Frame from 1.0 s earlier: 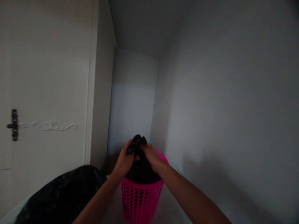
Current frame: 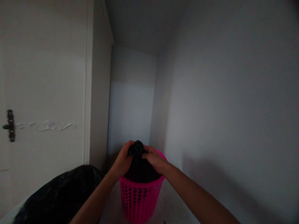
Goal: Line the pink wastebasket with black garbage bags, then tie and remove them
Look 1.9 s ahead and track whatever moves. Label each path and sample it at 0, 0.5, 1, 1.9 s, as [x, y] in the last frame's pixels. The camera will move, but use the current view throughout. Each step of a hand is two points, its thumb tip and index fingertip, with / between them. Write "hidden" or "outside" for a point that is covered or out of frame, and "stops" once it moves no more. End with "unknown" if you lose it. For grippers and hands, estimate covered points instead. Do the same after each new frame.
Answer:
left hand: [134, 154]/[138, 147] [133, 156]/[137, 150] [138, 146]/[137, 145] unknown
right hand: [141, 159]/[135, 153] [140, 160]/[136, 156] [141, 155]/[137, 145] [153, 158]/[153, 162]

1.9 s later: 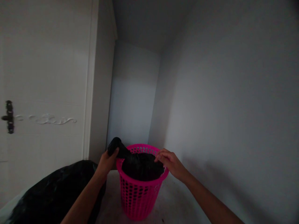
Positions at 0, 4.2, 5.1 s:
filled black garbage bag: [140, 167] [180, 187] [177, 189]
right hand: [155, 157]/[154, 160] [179, 202]/[178, 194] [166, 210]/[166, 199]

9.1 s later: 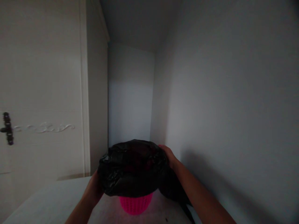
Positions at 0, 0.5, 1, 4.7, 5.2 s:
empty black garbage bag: [134, 169] hidden hidden [129, 173] [129, 173]

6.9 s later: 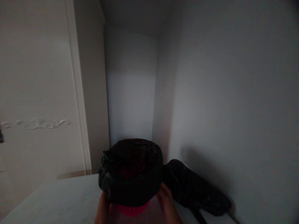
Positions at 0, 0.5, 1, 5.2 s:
left hand: [108, 187]/[112, 182] [108, 187]/[113, 182] [108, 187]/[112, 182] [104, 189]/[106, 180]

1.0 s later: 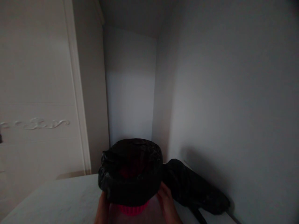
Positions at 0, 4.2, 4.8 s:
left hand: [107, 187]/[111, 182] [104, 189]/[106, 180] [110, 203]/[106, 189]
right hand: [158, 187]/[156, 181] [157, 187]/[155, 180] [156, 187]/[157, 173]

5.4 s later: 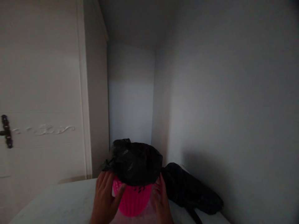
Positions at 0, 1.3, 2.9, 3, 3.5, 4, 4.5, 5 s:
filled black garbage bag: [190, 190] [190, 190] [190, 190] [190, 190] [185, 188] [191, 153] [145, 150] [138, 165]
empty black garbage bag: [135, 162] [136, 154] hidden [56, 206] [57, 201] stops
left hand: [123, 184]/[119, 171] [118, 176]/[122, 162] unknown
right hand: [156, 189]/[160, 175] [163, 145]/[159, 145] [165, 161]/[163, 156] [175, 169]/[173, 166] [187, 202]/[180, 191] [193, 127]/[191, 125] [140, 117]/[139, 118] [136, 153]/[137, 150]

